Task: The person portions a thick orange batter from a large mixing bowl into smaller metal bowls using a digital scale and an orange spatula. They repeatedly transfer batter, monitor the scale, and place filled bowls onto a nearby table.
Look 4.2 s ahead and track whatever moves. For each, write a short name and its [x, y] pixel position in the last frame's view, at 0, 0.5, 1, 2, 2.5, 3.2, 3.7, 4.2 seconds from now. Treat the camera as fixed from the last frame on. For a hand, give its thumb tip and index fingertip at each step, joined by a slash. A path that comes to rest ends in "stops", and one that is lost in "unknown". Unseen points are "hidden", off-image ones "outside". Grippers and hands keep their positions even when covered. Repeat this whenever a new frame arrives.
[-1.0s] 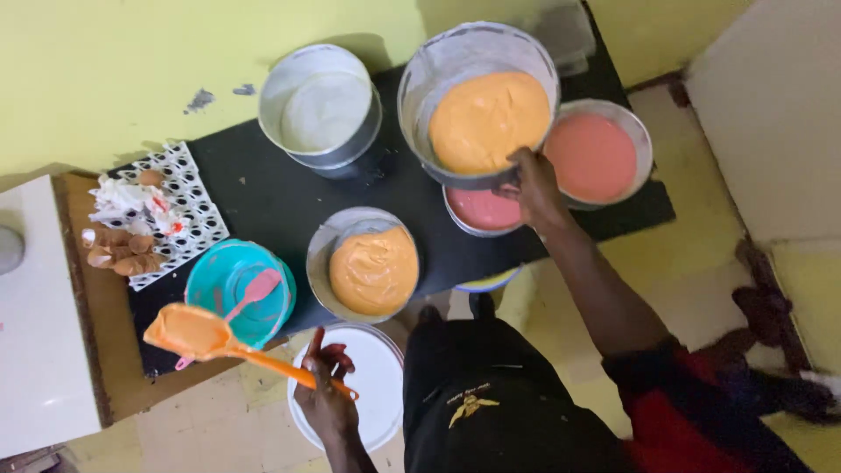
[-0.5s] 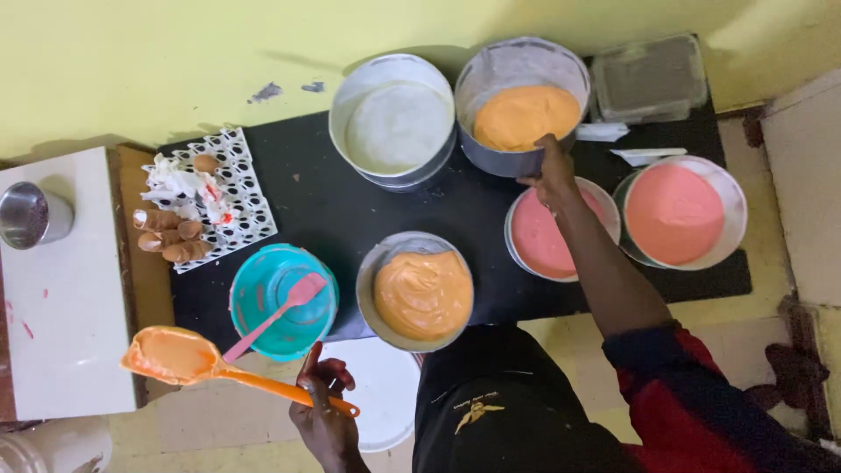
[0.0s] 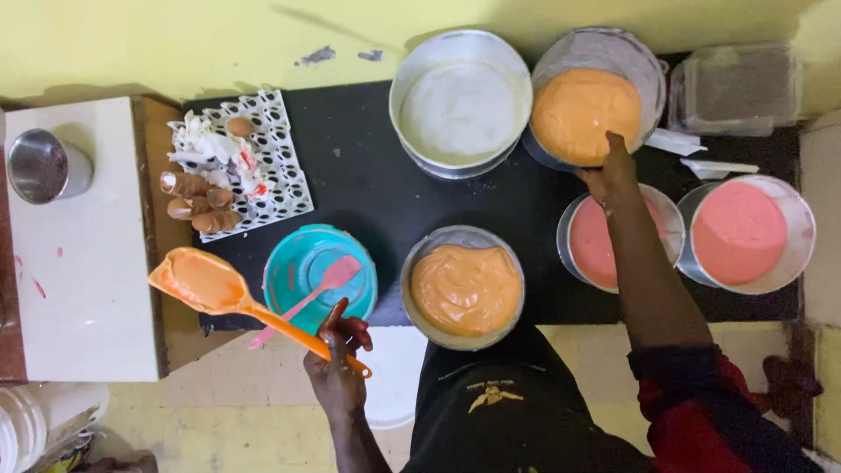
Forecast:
orange spatula: [250, 307] [231, 370] [245, 413] [206, 395] outside outside outside outside
empty white-coated metal pan: [460, 100] [467, 98] [352, 127] [349, 146] stops
empty gray floured metal pan: hidden hidden [463, 108] [461, 111] [428, 102] outside outside outside
left hand: [327, 329]/[344, 303] [305, 378]/[324, 345] [325, 407]/[333, 377] [283, 396]/[305, 360] [327, 470]/[338, 420] outside outside outside
right hand: [603, 130]/[602, 124] [481, 157]/[480, 147] [369, 199]/[378, 184] [476, 156]/[477, 146] [471, 166]/[460, 143] [422, 467]/[420, 468] outside [332, 471]/[335, 454]

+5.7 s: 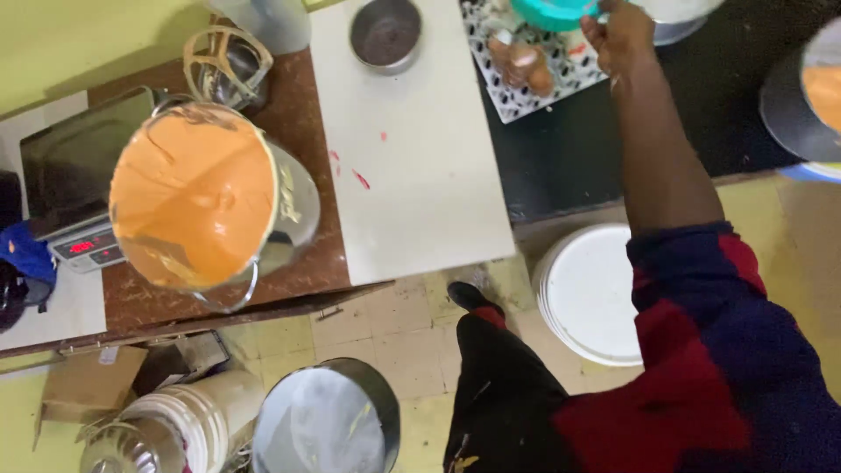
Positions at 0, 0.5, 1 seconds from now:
teal plastic bowl: [557, 11] outside outside
right hand: [603, 2]/[605, 1] [544, 55]/[556, 13] [397, 190]/[419, 185]

